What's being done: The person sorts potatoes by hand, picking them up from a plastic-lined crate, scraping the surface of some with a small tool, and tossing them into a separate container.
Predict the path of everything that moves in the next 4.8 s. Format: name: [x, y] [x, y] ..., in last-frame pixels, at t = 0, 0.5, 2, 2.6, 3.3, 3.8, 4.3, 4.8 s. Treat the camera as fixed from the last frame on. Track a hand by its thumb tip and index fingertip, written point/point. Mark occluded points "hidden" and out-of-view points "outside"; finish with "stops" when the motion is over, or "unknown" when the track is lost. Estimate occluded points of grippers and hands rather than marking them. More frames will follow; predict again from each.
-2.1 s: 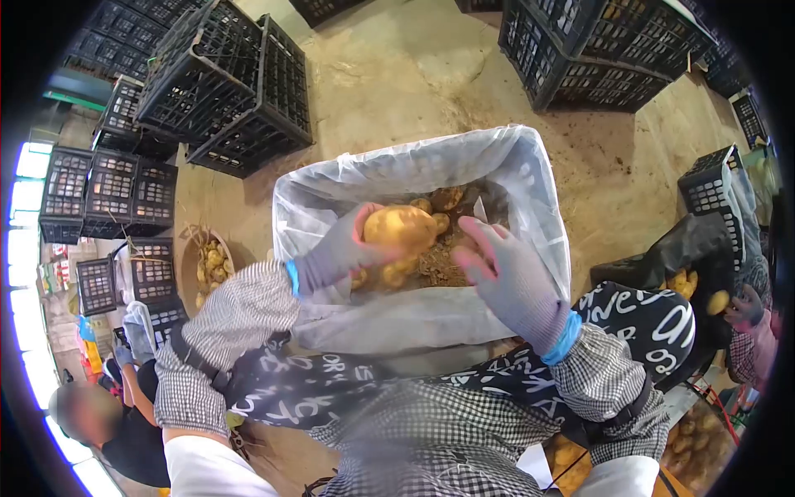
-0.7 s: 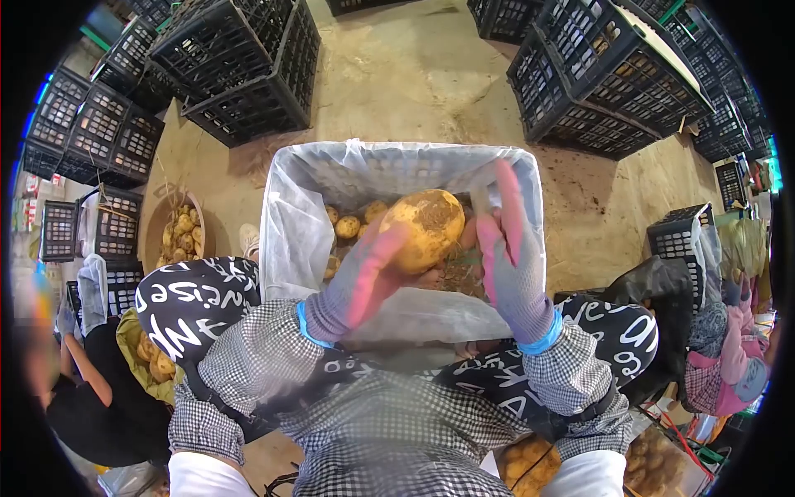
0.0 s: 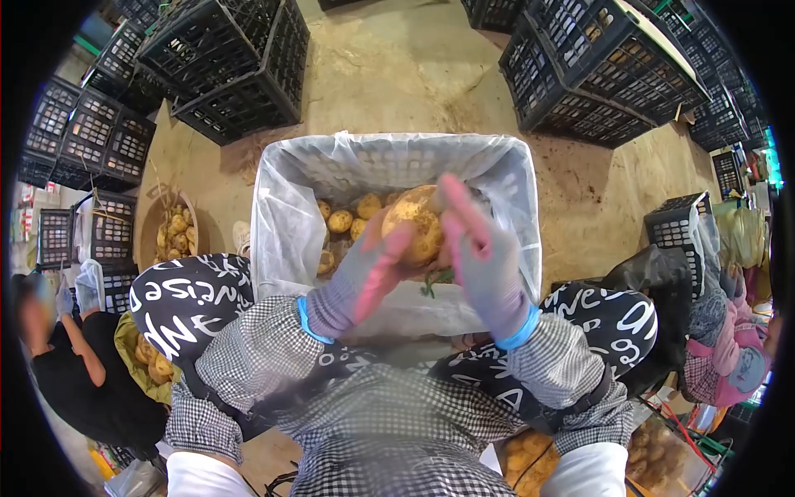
large oval potato: [416, 226] [418, 227] [409, 228] [415, 231] [408, 234] [401, 239] [410, 230] [424, 236]
left hand: [407, 223]/[421, 203] [404, 236]/[415, 206] [413, 260]/[408, 193] [414, 263]/[411, 196] [416, 265]/[403, 204] [409, 265]/[404, 207] [417, 266]/[407, 201] [438, 285]/[413, 185]
right hand: [445, 232]/[444, 192] [453, 219]/[450, 186] [432, 236]/[425, 205] [447, 225]/[440, 192] [422, 247]/[416, 213] [422, 251]/[411, 216] [442, 230]/[440, 200] [453, 247]/[430, 202]

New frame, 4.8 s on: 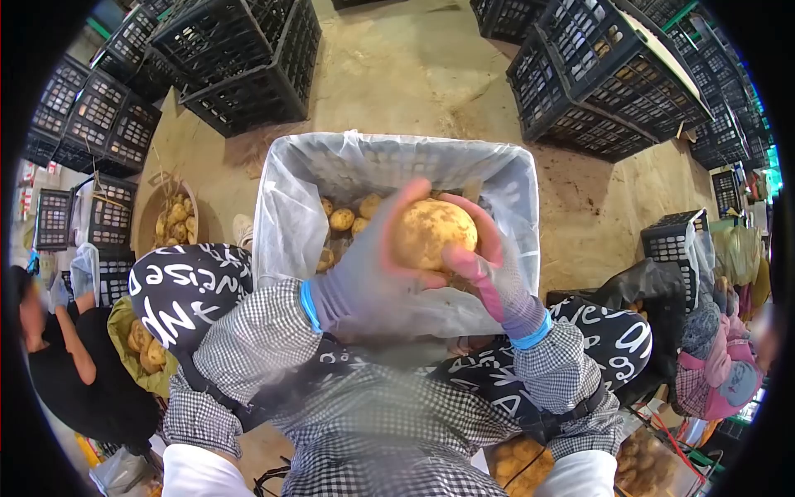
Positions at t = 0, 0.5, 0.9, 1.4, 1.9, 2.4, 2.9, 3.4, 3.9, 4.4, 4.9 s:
large oval potato: [434, 235] [434, 232] [427, 225] [433, 223] [424, 235] [419, 236] [440, 228] [436, 245] [444, 230] [448, 224] [438, 220]
small knife with green cord: hidden hidden hidden hidden [440, 216] [432, 219] [442, 211] [454, 201] [479, 192] [505, 182] [497, 210]
left hand: [445, 284]/[425, 185] [432, 248]/[430, 193] [433, 266]/[421, 187] [437, 262]/[424, 197] [433, 274]/[428, 205] [425, 276]/[424, 207] [437, 263]/[436, 187] [418, 221]/[414, 187] [414, 215]/[419, 180] [429, 223]/[431, 198] [433, 241]/[422, 181]
right hand: [465, 245]/[440, 203] [478, 226]/[465, 189] [474, 230]/[471, 187] [451, 244]/[444, 204] [448, 246]/[443, 210] [440, 245]/[435, 206] [486, 200]/[440, 199] [482, 244]/[427, 206] [494, 244]/[439, 197] [472, 248]/[453, 182] [517, 207]/[504, 182]

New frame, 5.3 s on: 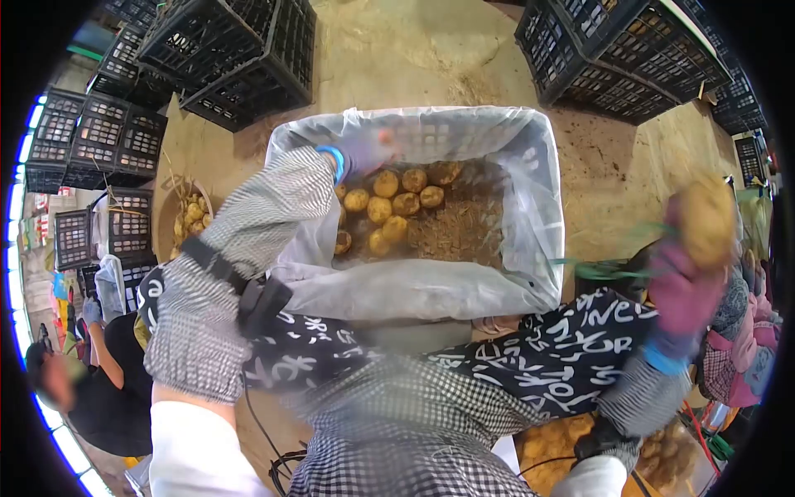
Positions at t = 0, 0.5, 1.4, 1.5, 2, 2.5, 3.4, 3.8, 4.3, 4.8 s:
small knife with green cord: hidden hidden [415, 215] [449, 191] [458, 188] [456, 190] [496, 166] [501, 169] hidden hidden
round yellow potato: [386, 184] [401, 178] [428, 207] [422, 206] [432, 215] [434, 215] [462, 214] [464, 223] [751, 320] hidden
round yellow potato: [356, 200] [356, 200] [356, 200] [356, 200] [356, 200] [356, 200] [356, 200] [356, 200] [356, 200] [377, 177]
left hand: [403, 153]/[397, 152] [402, 169]/[409, 176] [392, 185]/[445, 190] [386, 186]/[439, 192] [409, 200]/[436, 187] [435, 230]/[435, 186] [455, 255]/[442, 168] [456, 265]/[451, 188] [365, 189]/[369, 176] [374, 203]/[389, 171]
right hand: [719, 240]/[694, 192] [691, 335]/[689, 325] [449, 243]/[442, 186] [454, 235]/[446, 179] [462, 235]/[454, 189] [464, 228]/[456, 181] [463, 257]/[465, 178] [455, 260]/[478, 192] [750, 358]/[757, 321] unknown

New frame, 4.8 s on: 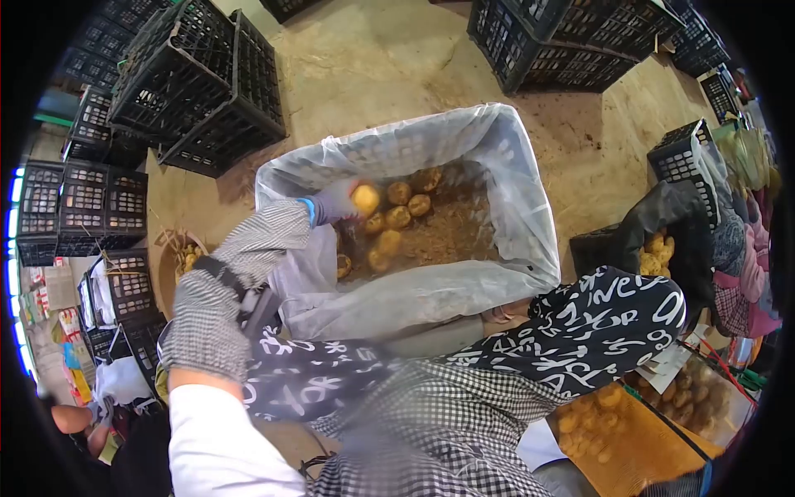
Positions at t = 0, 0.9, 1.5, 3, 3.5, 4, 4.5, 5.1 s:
small knife with green cord: hidden [463, 177] [445, 200] hidden [596, 150] [453, 199] [437, 216] [448, 208]
round yellow potato: [364, 199] [452, 241] [439, 252] [717, 241] hidden hidden hidden hidden
round yellow potato: [373, 222] [373, 222] [373, 222] [373, 222] [405, 199] [428, 249] [424, 272] [428, 268]
left hand: [365, 224]/[374, 190] [453, 267]/[445, 200] [447, 273]/[430, 214] [362, 218]/[362, 193] [417, 222]/[405, 170] [449, 270]/[411, 207] [419, 253]/[415, 240] [412, 233]/[419, 234]

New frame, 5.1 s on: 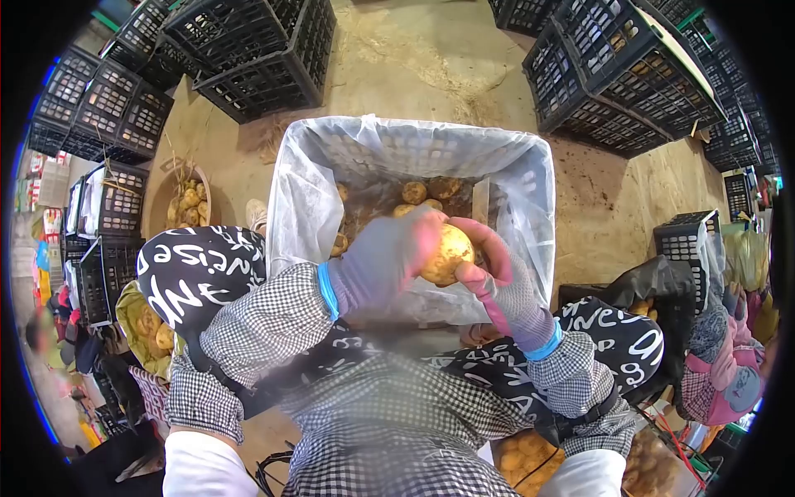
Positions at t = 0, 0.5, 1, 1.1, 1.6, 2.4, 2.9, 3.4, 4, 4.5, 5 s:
small knife with green cord: [481, 203] [486, 199] hidden hidden hidden [494, 175] [571, 174] [635, 178] hidden hidden [453, 202]
round yellow potato: [445, 253] [455, 239] [667, 221] hidden hidden hidden hidden hidden hidden hidden hidden
dirt-covered potato: [339, 244] [339, 244] [339, 244] [347, 242] [385, 236] [450, 227] [457, 231] [592, 205] hidden hidden hidden
round yellow potato: hidden hidden hidden hidden hidden hidden hidden hidden hidden [483, 213] [444, 243]
left hand: [438, 217]/[438, 224] [430, 195]/[446, 231] [379, 201]/[393, 196] [358, 230]/[365, 226] [384, 229]/[381, 211] [460, 255]/[462, 187] [475, 255]/[476, 197] [416, 169]/[419, 162] [437, 208]/[438, 190] [487, 225]/[487, 187] [446, 218]/[439, 237]
right hand: [468, 270]/[453, 222] [490, 244]/[464, 219] [688, 242]/[671, 205] [751, 334]/[749, 285] unknown

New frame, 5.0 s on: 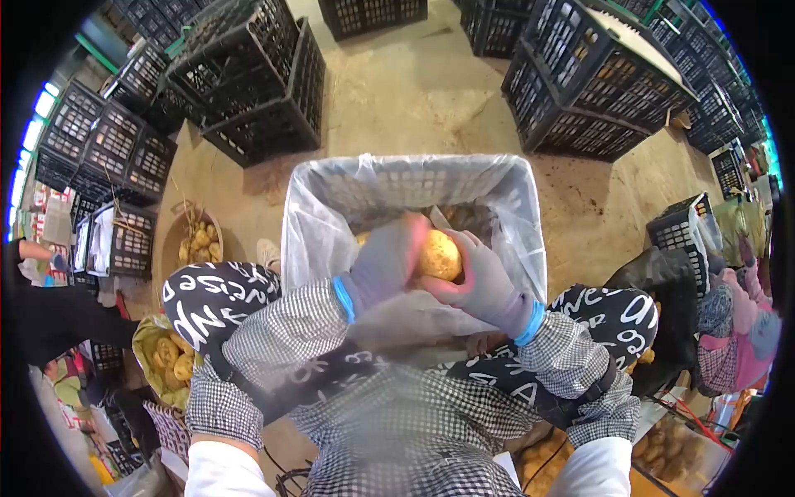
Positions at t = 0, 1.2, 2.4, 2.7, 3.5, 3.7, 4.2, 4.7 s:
small knife with green cord: [440, 221] [489, 182] [453, 199] [445, 202] [463, 203] [490, 174] [458, 214] [466, 209]
round yellow potato: [436, 256] [426, 219] [438, 249] [437, 250] [444, 252] [425, 227] [442, 261] [439, 253]
left hand: [434, 234]/[432, 252] [411, 197]/[445, 214] [421, 228]/[453, 245] [442, 230]/[457, 250] [436, 224]/[456, 241] [400, 195]/[442, 216] [434, 219]/[466, 251] [430, 216]/[464, 257]
right hand: [426, 286]/[439, 229] [475, 212]/[465, 203] [456, 233]/[447, 220] [443, 241]/[441, 231] [469, 228]/[454, 224] [495, 211]/[481, 193] [462, 234]/[446, 233] [461, 243]/[450, 228]

